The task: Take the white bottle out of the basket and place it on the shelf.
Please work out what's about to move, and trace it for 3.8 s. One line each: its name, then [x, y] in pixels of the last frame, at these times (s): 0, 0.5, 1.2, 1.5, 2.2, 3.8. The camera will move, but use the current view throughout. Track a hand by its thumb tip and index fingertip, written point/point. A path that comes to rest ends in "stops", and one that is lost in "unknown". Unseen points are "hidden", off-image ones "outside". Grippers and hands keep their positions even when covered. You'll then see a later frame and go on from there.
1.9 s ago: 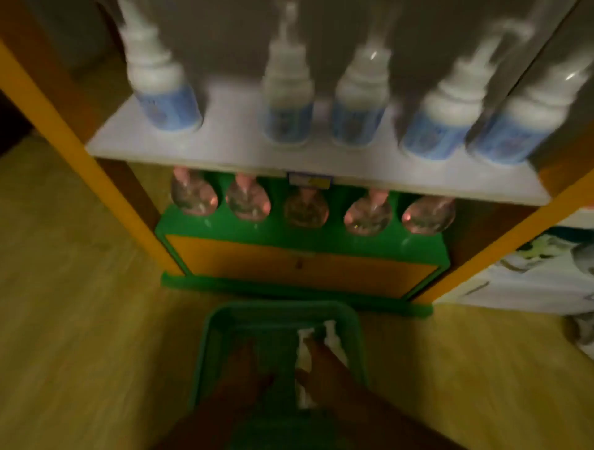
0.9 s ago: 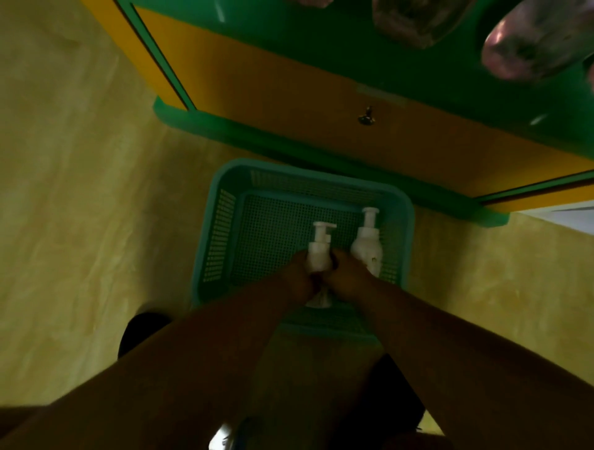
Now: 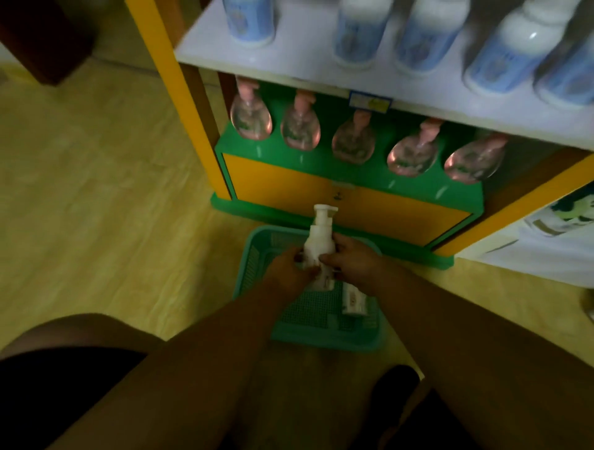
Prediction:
white pump bottle: [320, 251] [324, 201] outside outside hidden outside
left hand: [321, 266]/[309, 248] [322, 233]/[308, 188] [451, 33]/outside outside outside outside
right hand: [319, 258]/[321, 235] [332, 209]/[327, 179] outside outside unknown

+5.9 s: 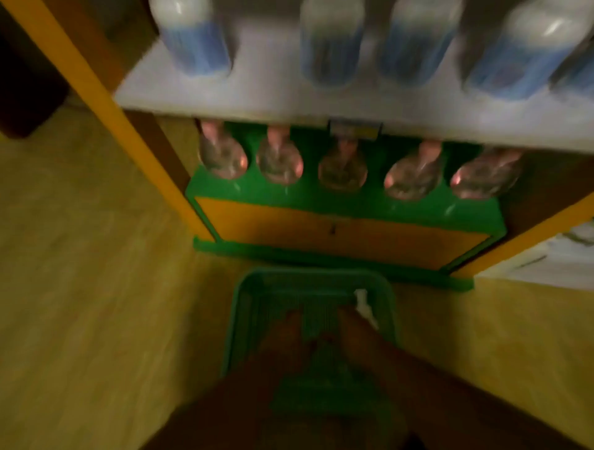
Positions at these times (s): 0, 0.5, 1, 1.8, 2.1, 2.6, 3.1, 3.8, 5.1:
white pump bottle: [366, 312] [358, 328] [334, 344] [320, 241] [346, 102] hidden hidden hidden outside

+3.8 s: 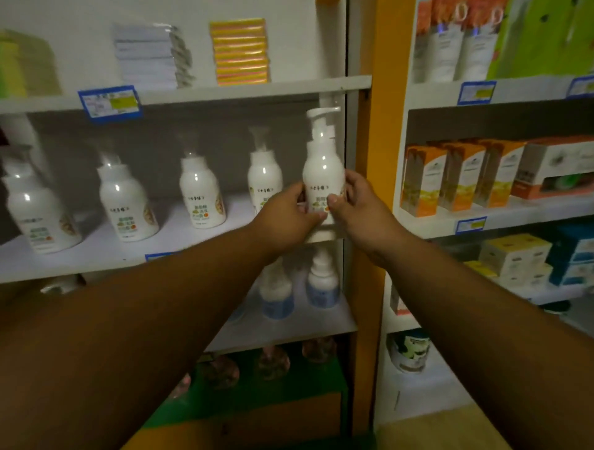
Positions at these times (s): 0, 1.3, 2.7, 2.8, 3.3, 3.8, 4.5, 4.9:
white pump bottle: [39, 210] [39, 210] [22, 209] stops
white pump bottle: [125, 199] [125, 199] [125, 199] [125, 199] [125, 199] [121, 200] [91, 200] [96, 200]
left hand: [326, 212]/[322, 191] [70, 238]/[66, 216] [7, 247]/[30, 224] [10, 246]/[32, 224] outside [89, 241]/[110, 226] [72, 240]/[94, 220] [82, 238]/[99, 217]
right hand: [329, 197]/[338, 170] [169, 245]/[157, 217] [47, 243]/[14, 236] [46, 242]/[17, 234] [128, 221]/[129, 188] [129, 231]/[114, 215] [110, 238]/[83, 216] [115, 237]/[86, 219]

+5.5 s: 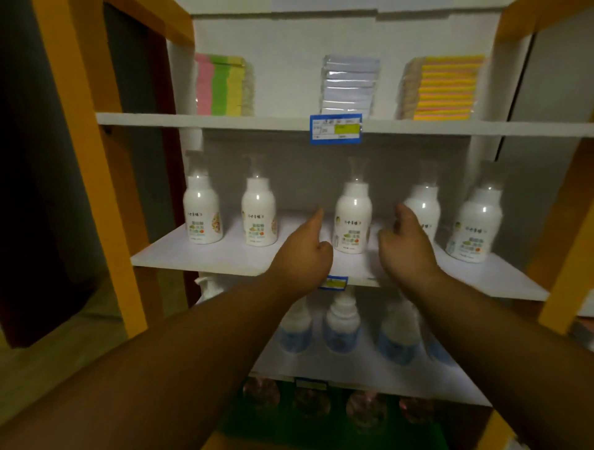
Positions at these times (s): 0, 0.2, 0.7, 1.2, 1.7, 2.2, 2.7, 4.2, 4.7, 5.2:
white pump bottle: [422, 206] [422, 206] [422, 206] [422, 206] [422, 206] [422, 206] [413, 217] [376, 215] [382, 216] [382, 216]
white pump bottle: [353, 215] [353, 214] [339, 212] [320, 212] stops
left hand: [325, 242]/[317, 207] [333, 234]/[340, 218] [323, 232]/[331, 227] [305, 230]/[312, 229] [305, 236]/[322, 231] [323, 254]/[306, 220] [408, 257]/[382, 214] [362, 265]/[363, 226] [365, 266]/[364, 218] [325, 271]/[325, 235]
right hand: [385, 228]/[397, 203] [368, 232]/[364, 223] [349, 229]/[341, 220] [346, 241]/[333, 220] [333, 240]/[321, 224] [365, 246]/[383, 208] [412, 249]/[431, 221] [380, 254]/[380, 227] [385, 252]/[387, 236] [385, 251]/[388, 237]

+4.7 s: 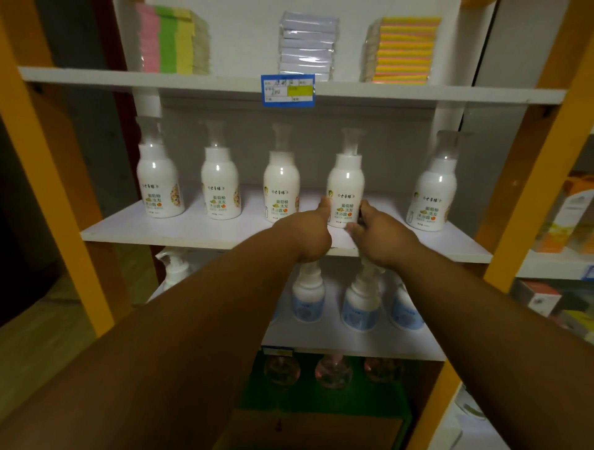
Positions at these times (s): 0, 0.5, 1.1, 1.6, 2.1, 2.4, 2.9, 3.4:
white pump bottle: [433, 191] [433, 191] [433, 191] [433, 191] [426, 191] [417, 191] stops
left hand: [325, 236]/[326, 189] [286, 241]/[285, 206] [304, 238]/[288, 210] [406, 221]/[396, 180] [400, 231]/[396, 192] [395, 228]/[411, 203] [404, 219]/[390, 200] [410, 222]/[390, 205]
right hand: [346, 223]/[350, 208] [345, 222]/[351, 208] [344, 223]/[351, 207] [428, 195]/[465, 167] [429, 204]/[429, 191] [425, 204]/[423, 190] [418, 218]/[421, 198] [417, 213]/[411, 199]

